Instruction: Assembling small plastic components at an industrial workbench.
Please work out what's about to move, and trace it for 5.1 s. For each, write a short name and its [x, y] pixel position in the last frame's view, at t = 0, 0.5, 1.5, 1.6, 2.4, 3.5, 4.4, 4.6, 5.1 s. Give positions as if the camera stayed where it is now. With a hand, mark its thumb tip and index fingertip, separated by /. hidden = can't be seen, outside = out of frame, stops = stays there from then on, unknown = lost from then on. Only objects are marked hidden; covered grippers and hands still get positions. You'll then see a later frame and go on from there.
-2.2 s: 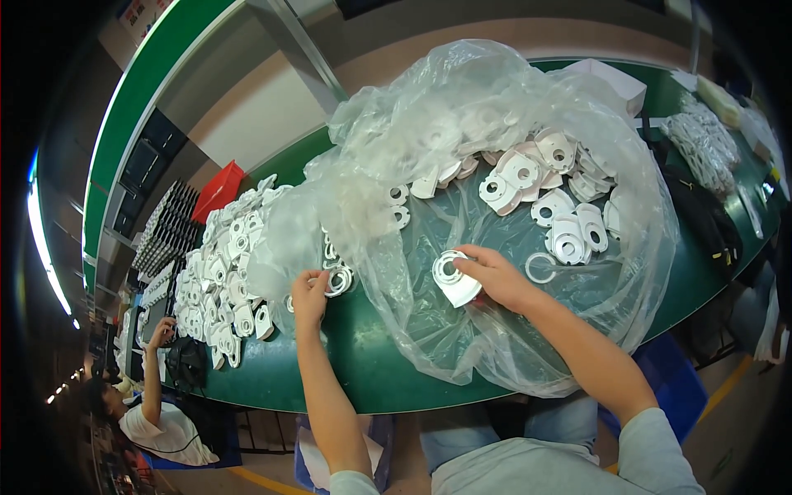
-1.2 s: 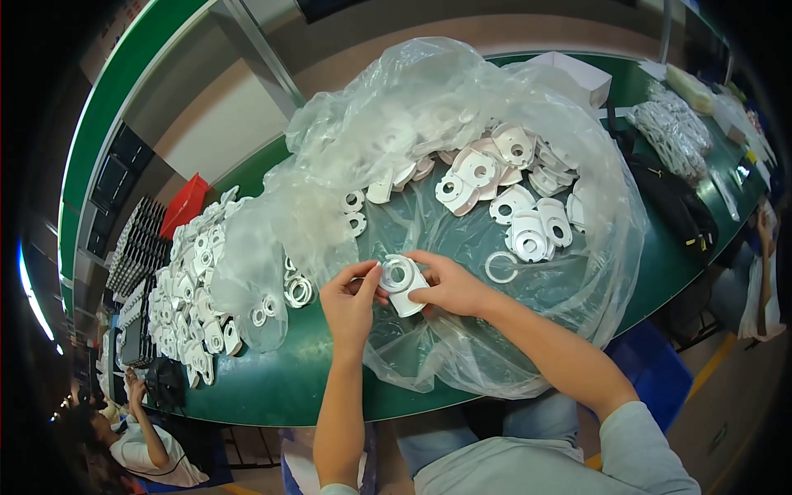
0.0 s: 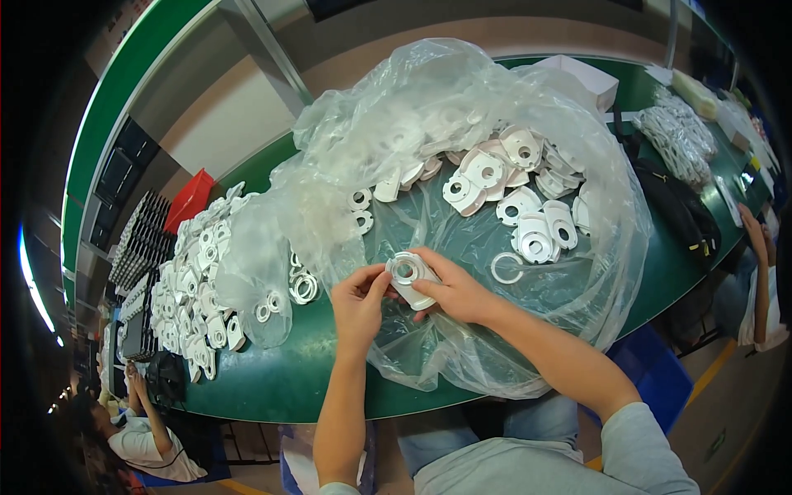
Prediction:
white plastic plate with round hole: [413, 280] [412, 288] [389, 302] [368, 311] [237, 332] [229, 342] stops
thin white plastic ring: [403, 269] [405, 271] [376, 298] [355, 308] [238, 327] hidden hidden hidden hidden
white plastic plate with round hole: hidden hidden hidden hidden hidden hidden [413, 255] [421, 269] [431, 268]
small white round insert: hidden hidden hidden hidden hidden hidden [398, 257] [405, 268] [419, 261]
left hand: [387, 273]/[390, 267] [392, 280]/[391, 264] [364, 307]/[358, 290] [345, 312]/[338, 297] [247, 339]/[236, 338] [262, 328]/[260, 321] [388, 281]/[399, 265] [390, 288]/[406, 273] [300, 297]/[295, 288]
right hand: [411, 285]/[400, 261] [409, 275]/[401, 282] [423, 265]/[412, 284] [424, 263]/[412, 282] [504, 197]/[500, 197] [470, 217]/[476, 210] [438, 245]/[418, 243] [430, 247]/[412, 253] [429, 250]/[426, 258]

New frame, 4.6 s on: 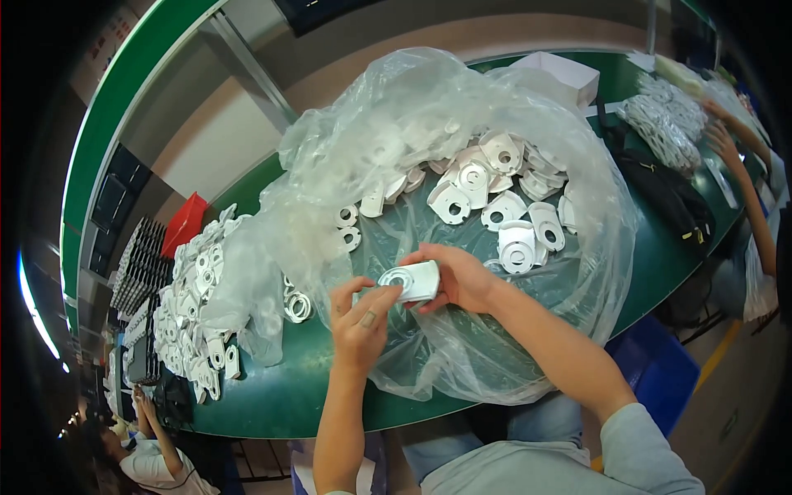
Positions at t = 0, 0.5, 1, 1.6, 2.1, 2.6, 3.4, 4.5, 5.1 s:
white plastic plate with round hole: [412, 282] [423, 280] [423, 280] [420, 282] [420, 283] [406, 293] [401, 304] [403, 285] [404, 295]
small white round insert: [396, 282] [411, 274] [410, 273] [407, 276] [406, 277] [395, 288] [388, 303] [391, 279] [398, 295]
thin white plastic ring: hidden [299, 306] [280, 295] [282, 288] [276, 292] [346, 301] [386, 304] [390, 280] [397, 293]
left hand: [383, 302]/[397, 287] [299, 314]/[293, 306] [270, 300]/[267, 299] [274, 295]/[262, 288] [265, 294]/[263, 288] [342, 288]/[348, 281] [384, 294]/[378, 286] [372, 290]/[373, 281] [379, 299]/[379, 289]
right hand: [420, 260]/[403, 267] [419, 263]/[418, 270] [424, 253]/[414, 267] [422, 256]/[412, 270] [421, 258]/[412, 272] [415, 300]/[398, 283] [410, 320]/[393, 297] [403, 294]/[399, 282] [394, 319]/[396, 302]

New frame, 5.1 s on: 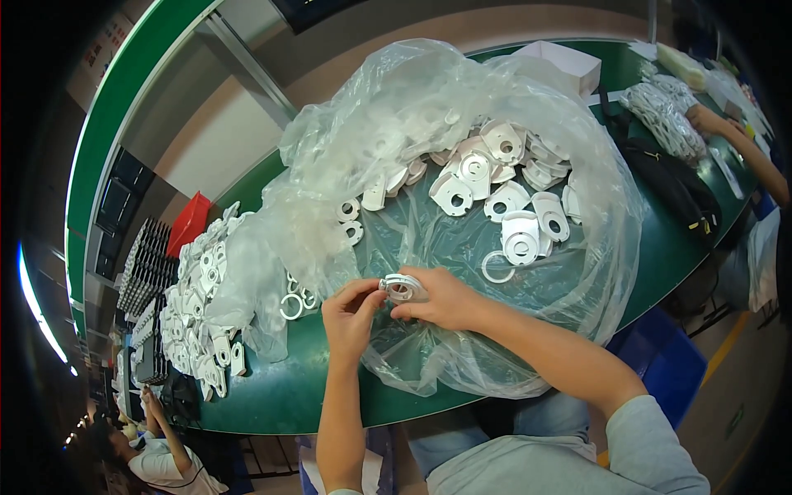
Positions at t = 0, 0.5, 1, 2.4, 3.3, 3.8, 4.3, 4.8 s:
white plastic plate with round hole: [452, 196] [452, 196] [452, 196] [452, 196] [443, 212] [445, 217] [409, 240] [411, 235]
thin white plastic ring: [291, 306] [291, 306] [291, 306] [291, 306] [291, 306] [292, 310] [390, 263] [399, 279]
left hand: [380, 293]/[380, 282] [383, 289]/[381, 275] [384, 296]/[384, 285] [266, 323]/[266, 317] [241, 328]/[234, 321] [299, 320]/[296, 319] [383, 280]/[382, 273] [370, 281]/[367, 268]
right hand: [395, 313]/[396, 295] [399, 280]/[399, 282] [397, 292]/[404, 296] [483, 222]/[475, 198] [461, 239]/[463, 217] [448, 243]/[457, 226] [432, 230]/[420, 245] [432, 232]/[416, 241]

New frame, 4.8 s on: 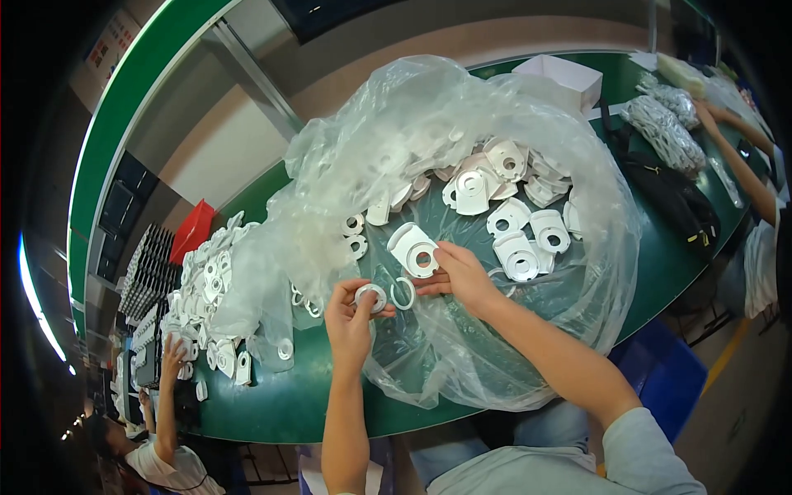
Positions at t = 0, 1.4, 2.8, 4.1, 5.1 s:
white plastic plate with round hole: [415, 250] [385, 292] [408, 301] [411, 298] [405, 306]
thin white plastic ring: [402, 293] [401, 324] [399, 290] [401, 285] [396, 296]
small white round insert: [370, 298] [391, 279] [400, 288] [403, 286] [396, 300]
left hand: [374, 294]/[370, 282] [394, 294]/[385, 282] [381, 293]/[379, 290] [386, 295]/[389, 287] [384, 298]/[385, 289]
right hand: [435, 247]/[419, 255] [406, 283]/[398, 278] [423, 314]/[400, 278] [405, 289]/[397, 290] [405, 288]/[405, 301]

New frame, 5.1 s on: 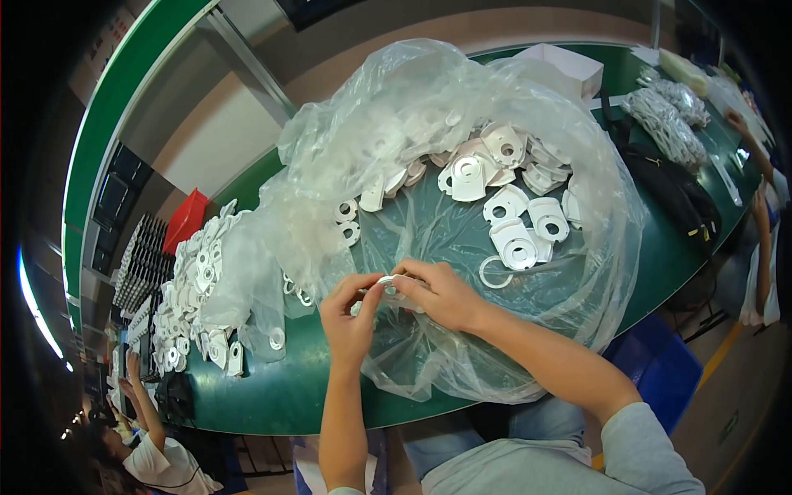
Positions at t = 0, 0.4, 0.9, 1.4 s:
white plastic plate with round hole: [398, 295] [415, 307] [413, 296] [397, 302]
thin white plastic ring: [390, 283] [403, 303] [406, 289] [394, 306]
small white round insert: [390, 288] [403, 303] [403, 298] hidden
left hand: [378, 286]/[379, 276] [380, 301]/[383, 288] [386, 295]/[387, 283] [387, 312]/[380, 305]
right hand: [399, 275]/[399, 289] [403, 275]/[405, 297] [404, 284]/[407, 290] [411, 313]/[393, 301]

